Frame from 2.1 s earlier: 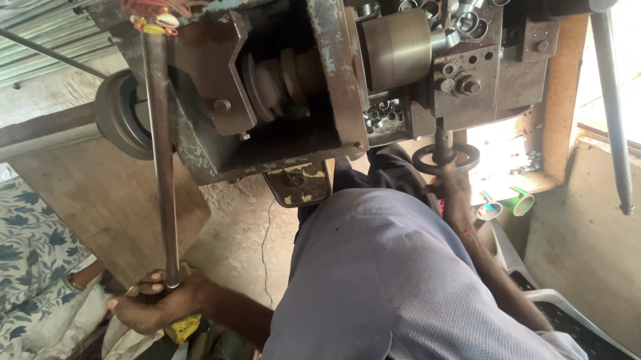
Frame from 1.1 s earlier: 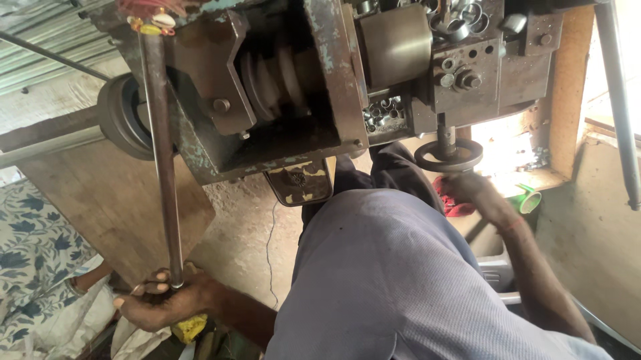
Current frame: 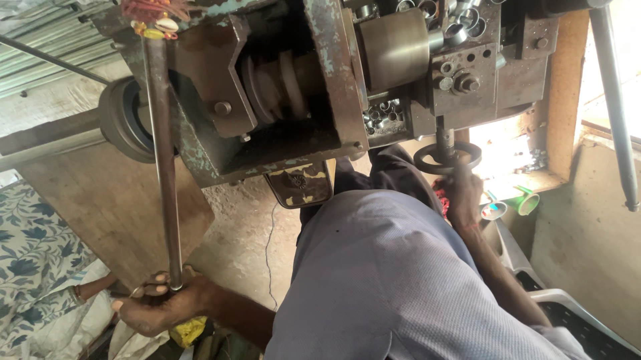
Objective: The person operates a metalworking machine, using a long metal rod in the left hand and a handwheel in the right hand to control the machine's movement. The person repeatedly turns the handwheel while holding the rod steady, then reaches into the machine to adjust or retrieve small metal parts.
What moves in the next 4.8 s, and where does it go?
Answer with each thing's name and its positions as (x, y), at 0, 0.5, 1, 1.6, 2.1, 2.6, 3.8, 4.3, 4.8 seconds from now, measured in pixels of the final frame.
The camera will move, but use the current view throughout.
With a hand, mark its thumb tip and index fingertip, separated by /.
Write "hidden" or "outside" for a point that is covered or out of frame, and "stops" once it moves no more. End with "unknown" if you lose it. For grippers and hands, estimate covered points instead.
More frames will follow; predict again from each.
right hand: (466, 157)/(441, 171) (480, 154)/(471, 158) (463, 170)/(456, 165) (419, 177)/(422, 175) (452, 165)/(439, 185) (497, 157)/(458, 166) (450, 179)/(444, 173) (483, 156)/(455, 160) (415, 163)/(415, 166)

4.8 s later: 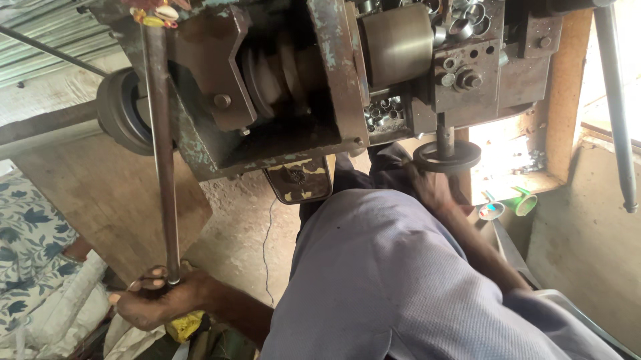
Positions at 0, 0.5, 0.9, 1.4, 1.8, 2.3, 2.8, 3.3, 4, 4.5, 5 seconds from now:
left hand: (151, 272)/(120, 299) (163, 270)/(129, 304) (154, 271)/(120, 297) (155, 271)/(129, 290) (156, 270)/(145, 287) (152, 272)/(114, 297) (157, 270)/(113, 301) (153, 272)/(113, 294) (157, 271)/(125, 294) (159, 270)/(124, 293) (156, 268)/(125, 287)
right hand: (413, 161)/(413, 164) (429, 169)/(428, 154) (426, 190)/(428, 171) (475, 159)/(445, 172) (500, 151)/(460, 161) (462, 165)/(450, 171) (432, 165)/(436, 154) (420, 165)/(420, 171) (486, 154)/(455, 170) (468, 168)/(456, 178) (422, 166)/(428, 158)

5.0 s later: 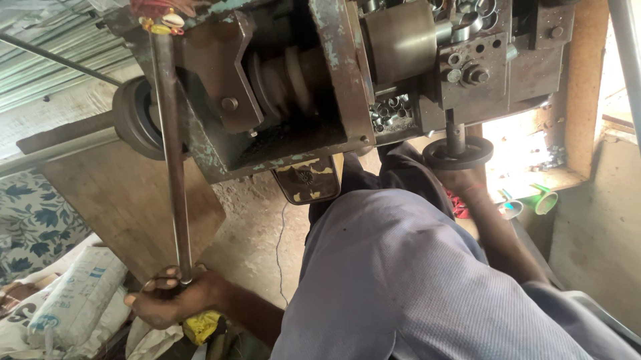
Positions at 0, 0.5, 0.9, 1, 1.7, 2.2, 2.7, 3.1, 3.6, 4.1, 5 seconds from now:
black metal handwheel: (458, 153) (457, 152) (460, 152) (460, 152) (433, 171) (416, 184) (434, 196) stops
long steel lever rod: (174, 154) (172, 154) (176, 154) (176, 154) (159, 154) (178, 132) (188, 122) (195, 122) (201, 122) (203, 132) (207, 143)
bunch of small metal rings: (474, 18) (474, 18) (474, 18) (474, 18) (474, 18) (474, 18) (474, 18) (474, 18) (435, 52) (434, 81) (440, 85)
left hand: (170, 270)/(142, 287) (164, 272)/(128, 297) (166, 273)/(156, 288) (168, 274)/(138, 296) (113, 300)/(145, 285) (176, 252)/(186, 246) (219, 223)/(195, 202) (225, 220)/(199, 199) (230, 220)/(207, 203) (235, 224)/(212, 208) (247, 230)/(223, 214)
right hand: (433, 165)/(438, 157) (433, 167)/(430, 175) (501, 148)/(469, 146) (509, 146)/(470, 155) (408, 187)/(407, 180) (392, 187)/(385, 179) (444, 145)/(454, 138) (436, 86)/(473, 6) (446, 15)/outside (455, 20)/outside (455, 1)/outside

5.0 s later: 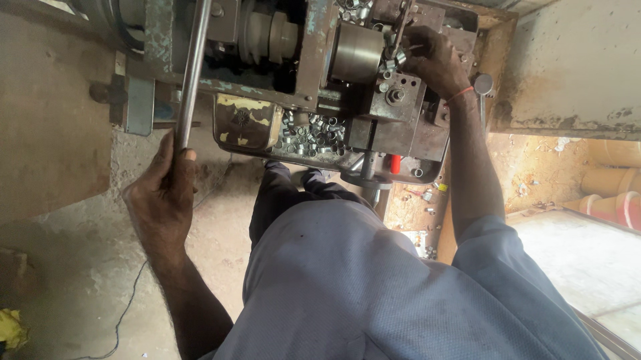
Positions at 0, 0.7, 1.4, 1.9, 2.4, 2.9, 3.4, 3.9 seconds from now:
long steel lever rod: (196, 50) (196, 53) (197, 53) (187, 68) (183, 68) (180, 66) (183, 52) (171, 31)
bunch of small metal rings: (397, 52) (405, 37) hidden hidden hidden hidden hidden hidden
left hand: (190, 156)/(170, 135) (198, 162)/(176, 142) (203, 166)/(178, 143) (200, 183)/(180, 162) (195, 184)/(175, 165) (193, 184)/(175, 164) (191, 176)/(172, 158) (178, 166)/(171, 157)
right hand: (403, 62)/(406, 33) (416, 43)/(418, 20) (400, 37)/(394, 31) (385, 35)/(378, 29) (394, 35)/(384, 26) (388, 40)/(380, 30) (431, 51)/(430, 41) (424, 86)/(429, 74)

